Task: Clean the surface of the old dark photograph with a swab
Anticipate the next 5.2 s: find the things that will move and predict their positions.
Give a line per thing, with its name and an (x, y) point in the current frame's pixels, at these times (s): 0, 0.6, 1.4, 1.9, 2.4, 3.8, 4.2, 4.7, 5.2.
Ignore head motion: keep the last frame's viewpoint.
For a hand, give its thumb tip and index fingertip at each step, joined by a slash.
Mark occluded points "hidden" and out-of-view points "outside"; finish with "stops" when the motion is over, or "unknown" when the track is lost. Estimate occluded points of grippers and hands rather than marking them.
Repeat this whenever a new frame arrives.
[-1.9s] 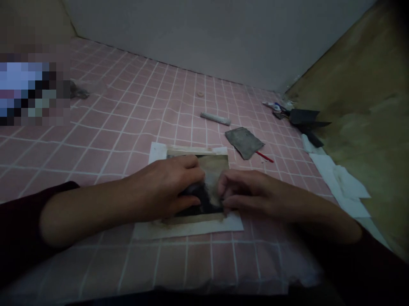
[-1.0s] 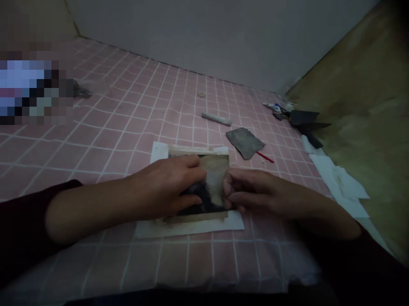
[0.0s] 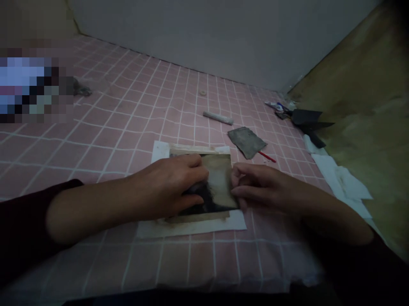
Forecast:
small dark ring-shaped piece: (234, 188) (222, 193) (232, 191) (224, 195) (221, 194) (223, 192) (215, 190) (228, 190) (231, 188)
right hand: (226, 193)/(233, 192) (224, 198)/(229, 202) (226, 197)/(231, 196) (225, 198)/(227, 200) (226, 198)/(225, 200) (226, 196)/(226, 198) (222, 192)/(220, 189) (228, 193)/(228, 196) (225, 193)/(225, 188)

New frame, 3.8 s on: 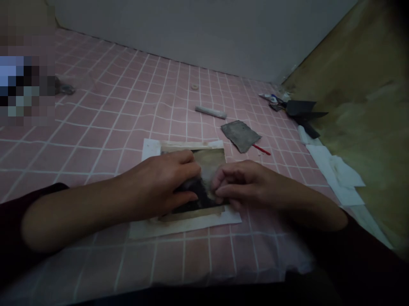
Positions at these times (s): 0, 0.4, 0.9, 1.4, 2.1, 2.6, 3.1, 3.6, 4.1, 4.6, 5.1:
small dark ring-shaped piece: (218, 188) (210, 187) (223, 186) (226, 184) (230, 186) (221, 184) (209, 188) (227, 187) (232, 175) (221, 183) (220, 185)
right hand: (220, 192)/(221, 194) (217, 189)/(214, 186) (222, 189)/(223, 192) (220, 189)/(220, 184) (224, 192)/(227, 192) (221, 188)/(221, 188) (215, 191)/(213, 191) (221, 190)/(226, 195) (235, 174)/(228, 176) (225, 183)/(208, 178) (226, 184)/(205, 169)

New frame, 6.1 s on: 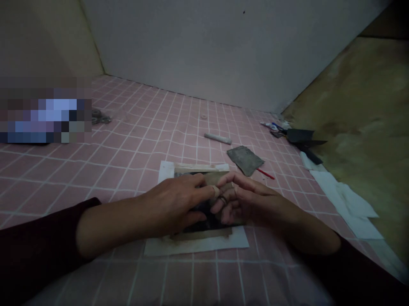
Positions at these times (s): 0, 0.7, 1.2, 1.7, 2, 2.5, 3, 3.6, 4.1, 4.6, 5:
small dark ring-shaped piece: (224, 199) (220, 205) (218, 202) (223, 211) (225, 208) (225, 204) (223, 204) (218, 206) (238, 210) (223, 211) (218, 210)
right hand: (233, 190)/(221, 188) (225, 208)/(209, 190) (223, 206)/(212, 186) (227, 212)/(233, 214) (229, 211)/(227, 209) (231, 207)/(225, 206) (229, 208)/(224, 206) (226, 211)/(225, 206) (234, 214)/(241, 214) (228, 213)/(228, 211) (227, 214)/(224, 208)

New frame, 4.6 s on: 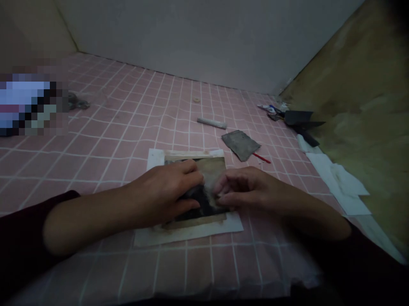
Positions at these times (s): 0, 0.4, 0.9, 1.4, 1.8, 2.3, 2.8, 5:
small dark ring-shaped piece: (217, 197) (212, 196) (224, 197) (226, 194) (226, 196) (216, 194) (225, 193) (223, 201)
left hand: (194, 202)/(197, 192) (194, 201)/(196, 192) (195, 202)/(198, 192) (194, 201)/(199, 192) (194, 201)/(199, 192) (194, 202)/(199, 191) (194, 202)/(199, 191) (198, 209)/(198, 192)
right hand: (222, 200)/(222, 198) (221, 200)/(218, 194) (225, 204)/(223, 201) (224, 198)/(224, 194) (225, 200)/(221, 194) (222, 199)/(222, 197) (220, 196)/(224, 195) (218, 203)/(225, 209)

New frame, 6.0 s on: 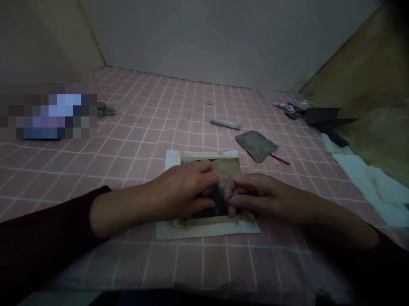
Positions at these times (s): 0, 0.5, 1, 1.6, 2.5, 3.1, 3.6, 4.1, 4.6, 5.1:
small dark ring-shaped piece: (229, 199) (242, 193) (246, 198) (236, 196) (244, 194) (237, 196) (243, 194) (229, 194) (235, 195) (244, 193)
right hand: (236, 200)/(237, 203) (238, 198)/(243, 204) (241, 202)/(246, 206) (238, 200)/(237, 204) (238, 196)/(241, 200) (236, 199)/(240, 201) (237, 196)/(244, 201) (234, 195)/(232, 193) (237, 197)/(240, 202) (238, 193)/(241, 197)

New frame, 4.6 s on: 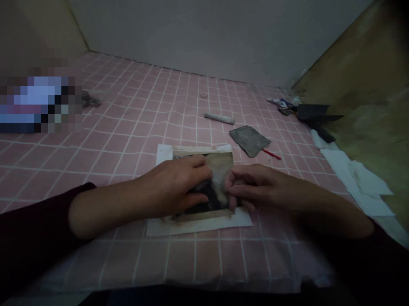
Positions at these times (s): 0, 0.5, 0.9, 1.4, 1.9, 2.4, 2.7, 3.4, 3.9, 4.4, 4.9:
small dark ring-shaped piece: (228, 190) (237, 187) (235, 186) (231, 184) (233, 183) (235, 190) (238, 186) (234, 186) (227, 189) (230, 187) (232, 185)
right hand: (229, 191)/(232, 197) (230, 188)/(233, 192) (229, 188)/(231, 187) (230, 185)/(238, 190) (234, 184)/(232, 185) (231, 194)/(234, 191) (231, 189)/(236, 189) (230, 188)/(236, 193) (227, 191)/(231, 194) (230, 190)/(231, 193) (233, 188)/(229, 183)

